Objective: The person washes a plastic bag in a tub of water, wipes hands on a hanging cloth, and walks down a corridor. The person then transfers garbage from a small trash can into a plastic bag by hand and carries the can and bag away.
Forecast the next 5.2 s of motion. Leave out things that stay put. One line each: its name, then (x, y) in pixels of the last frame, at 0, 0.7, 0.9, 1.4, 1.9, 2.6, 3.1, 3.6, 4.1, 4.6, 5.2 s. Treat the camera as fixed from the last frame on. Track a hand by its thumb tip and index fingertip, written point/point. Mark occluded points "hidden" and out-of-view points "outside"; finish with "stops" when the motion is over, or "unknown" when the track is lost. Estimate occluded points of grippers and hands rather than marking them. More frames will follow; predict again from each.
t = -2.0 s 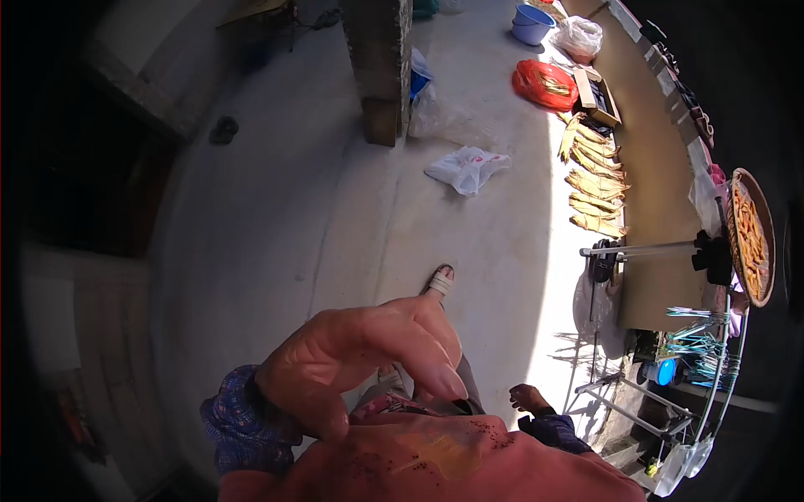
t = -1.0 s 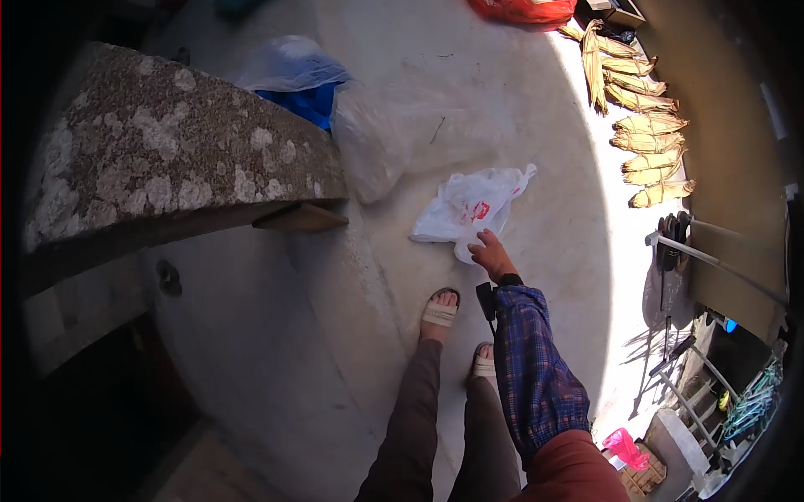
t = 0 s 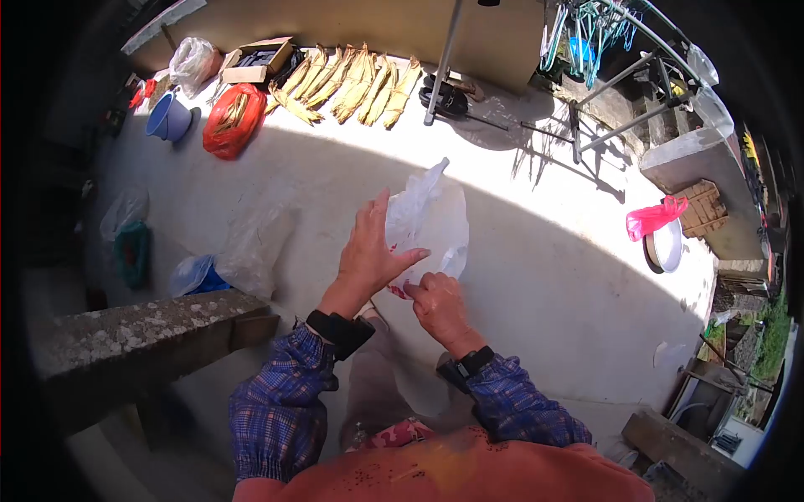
white plastic bag with red print: (427, 232) (628, 261) (658, 240) (712, 233) (739, 251) (748, 298) (739, 324) (731, 331) (722, 318) (730, 315) (732, 317)
left hand: (409, 243)/(388, 194) (694, 242)/(697, 191) (727, 219)/(722, 171) (766, 227)/(758, 191) (773, 225)/(768, 202) (761, 273)/(762, 262) (751, 301)/(751, 293) (745, 304)/(746, 302) (735, 281)/(734, 280) (743, 299)/(741, 295) (750, 299)/(748, 292)
right hand: (418, 300)/(410, 290) (656, 343)/(665, 331) (683, 317)/(692, 303) (726, 309)/(730, 301) (758, 295)/(754, 283) (766, 322)/(763, 317) (756, 345)/(755, 339) (742, 356)/(741, 356) (738, 342)/(736, 340) stops

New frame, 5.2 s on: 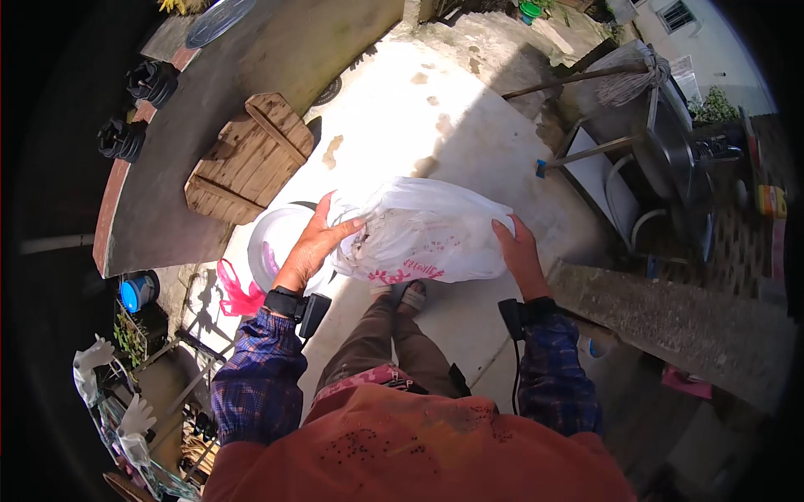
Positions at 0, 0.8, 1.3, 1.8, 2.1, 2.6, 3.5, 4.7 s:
white plastic bag with red print: (418, 231) (424, 235) (419, 228) (415, 212) (408, 213) (406, 249) (350, 331) outside
left hand: (356, 217)/(347, 192) (352, 201)/(345, 194) (329, 192)/(324, 184) (324, 182)/(333, 197) (333, 200)/(339, 196) (326, 247)/(330, 240) (321, 358)/(287, 339) outside
right hand: (495, 222)/(496, 217) (511, 215)/(515, 208) (506, 228)/(516, 215) (480, 207)/(488, 191) (469, 194)/(475, 180) (482, 202)/(483, 193) (402, 295)/(392, 255) outside

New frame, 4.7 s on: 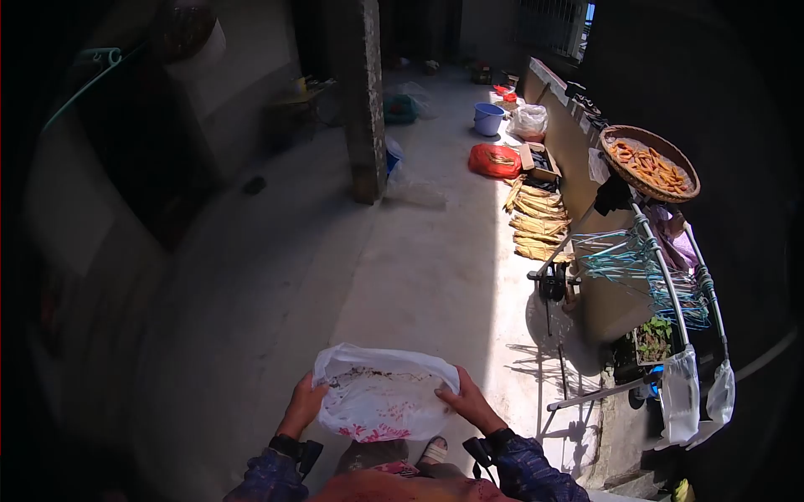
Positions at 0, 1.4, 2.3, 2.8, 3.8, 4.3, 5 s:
white plastic bag with red print: (383, 393) (279, 151) (300, 88) (324, 73) (355, 52) (371, 50) (381, 43)
left hand: (325, 386)/(325, 373) (257, 156)/(256, 158) (294, 85)/(294, 87) (314, 69)/(315, 70) (347, 50)/(347, 52) (364, 49)/(364, 50) (374, 41)/(374, 43)
right hand: (439, 391)/(447, 370) (303, 142)/(302, 139) (314, 88)/(318, 89) (338, 75)/(341, 75) (365, 52)/(366, 52) (379, 48)/(381, 50) (389, 43)/(390, 44)

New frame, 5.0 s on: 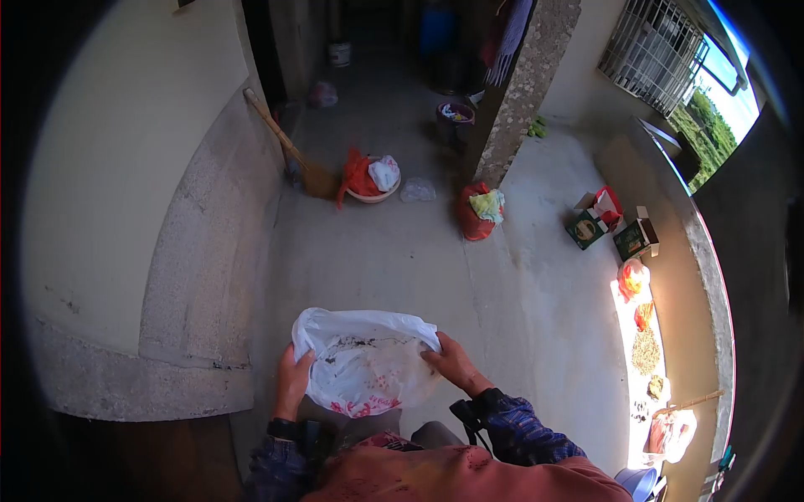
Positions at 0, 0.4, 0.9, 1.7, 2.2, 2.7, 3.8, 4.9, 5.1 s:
white plastic bag with red print: (367, 361) (409, 225) (389, 138) (371, 92) (404, 67) (418, 65) (445, 90) (443, 105) (442, 104)
bunch of crumpled white and green wrappers: (456, 113) (456, 113) (456, 113) (456, 113) (456, 113) (456, 113) (452, 119) (446, 89) (441, 98)
left hand: (310, 353)/(309, 343) (368, 205)/(366, 202) (358, 130)/(355, 134) (343, 92)/(340, 96) (389, 57)/(387, 60) (406, 55)/(405, 57) (434, 79)/(435, 82) (427, 99)/(429, 98) (428, 99)/(430, 97)
right hand: (424, 354)/(425, 340) (455, 237)/(457, 232) (426, 139)/(426, 136) (394, 87)/(393, 86) (423, 73)/(426, 74) (435, 71)/(439, 73) (450, 115)/(460, 115) (447, 87)/(452, 86) (442, 97)/(447, 96)

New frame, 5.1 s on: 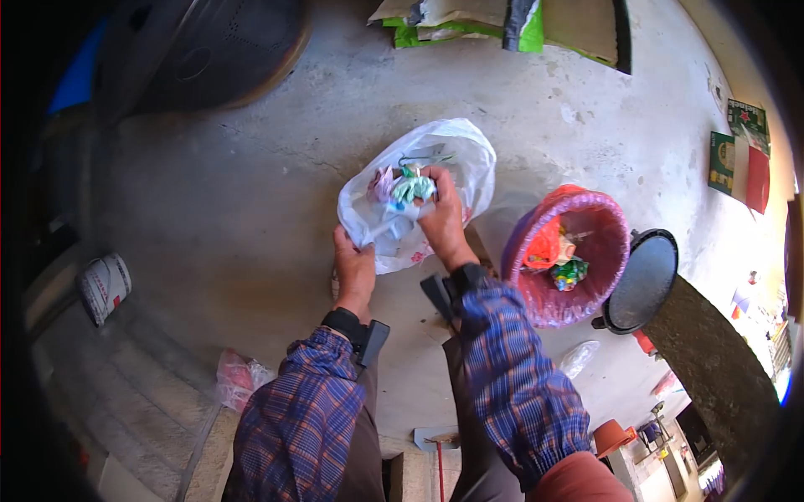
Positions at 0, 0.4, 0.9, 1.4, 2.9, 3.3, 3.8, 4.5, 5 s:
white plastic bag with red print: (418, 192) (410, 193) (436, 203) (443, 206) (415, 211) (426, 210) (441, 207) (419, 211) (423, 210)
bunch of crumpled white and green wrappers: (402, 191) (418, 182) (450, 191) (459, 194) (425, 177) (445, 166) (459, 165) hidden hidden
bunch of orange plastic and green wrapper: (553, 252) (553, 252) (553, 252) (550, 240) (406, 215) (420, 203) (435, 203) (403, 205) (407, 202)
clear plastic container with yellow sticker: hidden hidden hidden hidden (545, 251) (545, 251) (547, 254) (429, 220) (433, 206)
left hand: (372, 241)/(351, 215) (346, 248)/(342, 236) (372, 264)/(374, 252) (382, 268)/(381, 254) (368, 275)/(365, 247) (370, 266)/(360, 235) (393, 263)/(382, 234) (372, 275)/(365, 245) (364, 270)/(354, 239)
right hand: (416, 200)/(421, 172) (422, 238)/(440, 200) (547, 244)/(591, 224) (544, 262)/(563, 232) (411, 232)/(405, 219) (559, 246)/(594, 227) (562, 255)/(564, 241) (440, 242)/(454, 211) (536, 277)/(560, 250)

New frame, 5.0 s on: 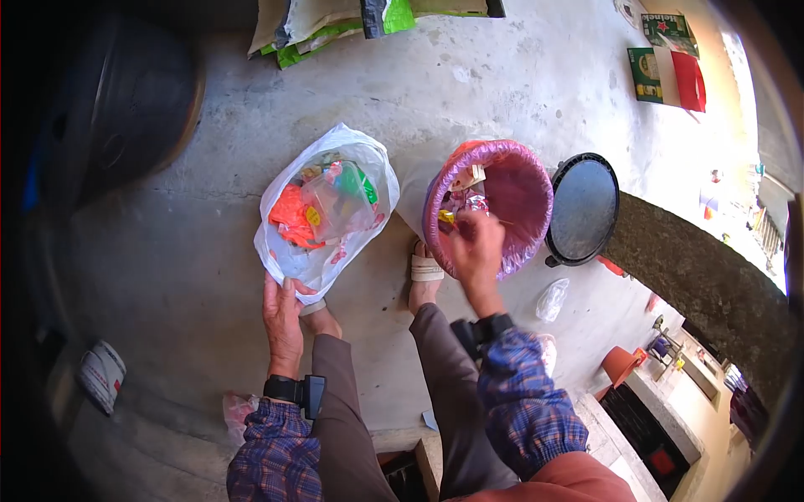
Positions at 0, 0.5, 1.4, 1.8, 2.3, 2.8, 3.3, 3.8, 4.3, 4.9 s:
white plastic bag with red print: (325, 212) (341, 207) (318, 214) (324, 214) (339, 210) (342, 207) (320, 214) (328, 225) (351, 217) (354, 211)
bunch of orange plastic and green wrapper: (308, 210) (323, 203) (298, 209) (303, 197) (326, 189) (324, 189) (293, 202) (317, 199) (328, 193) (329, 188)
clear plastic container with yellow sticker: (335, 205) (346, 202) (325, 212) (328, 193) (343, 190) (342, 189) (323, 194) (342, 206) (359, 200) (362, 198)
crumpled silver and red foil wrapper: (470, 205) (466, 217) (307, 250) (304, 246) (325, 239) (326, 238) (292, 243) (295, 250) (322, 240) (326, 237)
small cream carton with scraps: (467, 178) (467, 178) (467, 178) (467, 178) (470, 174) (520, 194) (326, 267) (326, 263) (360, 246) (367, 243)
clear plastic cups with straw scraps: hidden hidden hidden hidden hidden hidden (452, 208) (452, 208) (451, 188) (477, 197)
left hand: (289, 281)/(276, 257) (310, 272)/(297, 250) (285, 284)/(278, 257) (288, 289)/(280, 262) (311, 277)/(301, 255) (317, 271)/(307, 248) (285, 289)/(284, 263) (266, 296)/(268, 269) (308, 288)/(298, 264) (311, 275)/(304, 252)
right hand: (455, 237)/(466, 206) (466, 195)/(475, 168) (314, 273)/(295, 254) (473, 201)/(489, 179) (441, 180)/(453, 176) (489, 210)/(491, 199) (340, 255)/(333, 237) (365, 269)/(350, 255) (435, 206)/(445, 171) (465, 222)/(463, 205)

